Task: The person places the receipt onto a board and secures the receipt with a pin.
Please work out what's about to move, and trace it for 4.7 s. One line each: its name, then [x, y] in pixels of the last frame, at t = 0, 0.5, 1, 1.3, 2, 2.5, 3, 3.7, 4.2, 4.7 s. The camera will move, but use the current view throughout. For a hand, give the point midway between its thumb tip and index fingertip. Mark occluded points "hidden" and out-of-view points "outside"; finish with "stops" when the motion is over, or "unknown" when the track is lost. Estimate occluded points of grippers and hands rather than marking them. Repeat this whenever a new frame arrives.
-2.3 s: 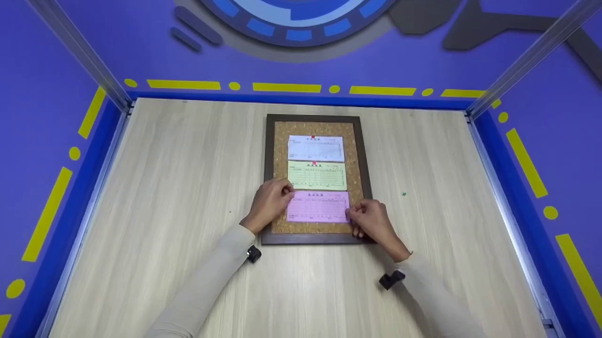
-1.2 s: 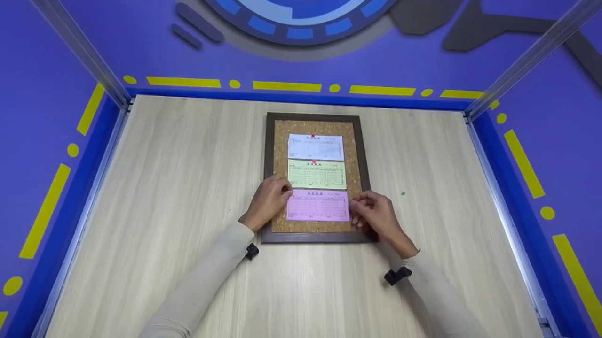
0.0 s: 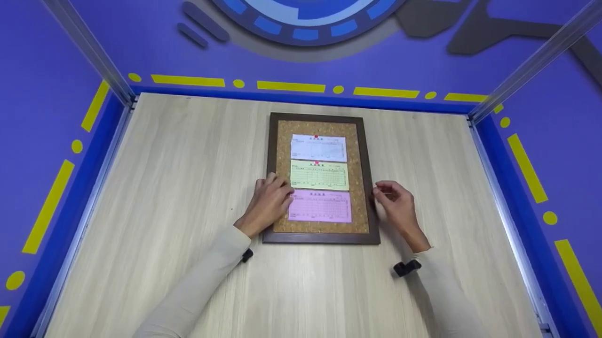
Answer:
green push pin: [406, 196] [406, 196] [406, 196] [406, 196] [406, 196] [406, 196] [406, 196] [405, 195] [403, 194] [394, 191]
right hand: [378, 192] [384, 191] [390, 191] [393, 191] [400, 194] [408, 198] [409, 200] [408, 200] [405, 200] [399, 197]

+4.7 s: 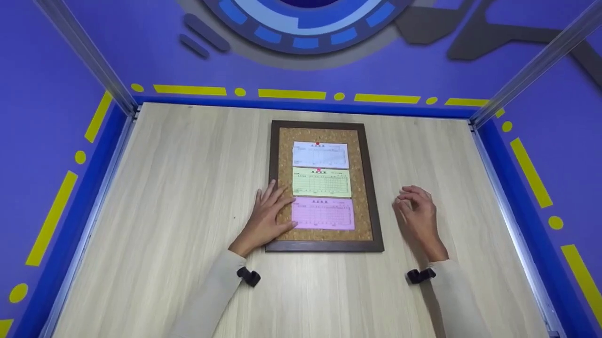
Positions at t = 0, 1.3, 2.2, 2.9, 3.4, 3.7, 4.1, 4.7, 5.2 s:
green push pin: [397, 197] [369, 193] [355, 192] [345, 194] [336, 196] [330, 197] [323, 198] stops
right hand: [402, 204] [373, 198] [359, 197] [349, 199] [339, 202] [333, 202] [328, 204] stops

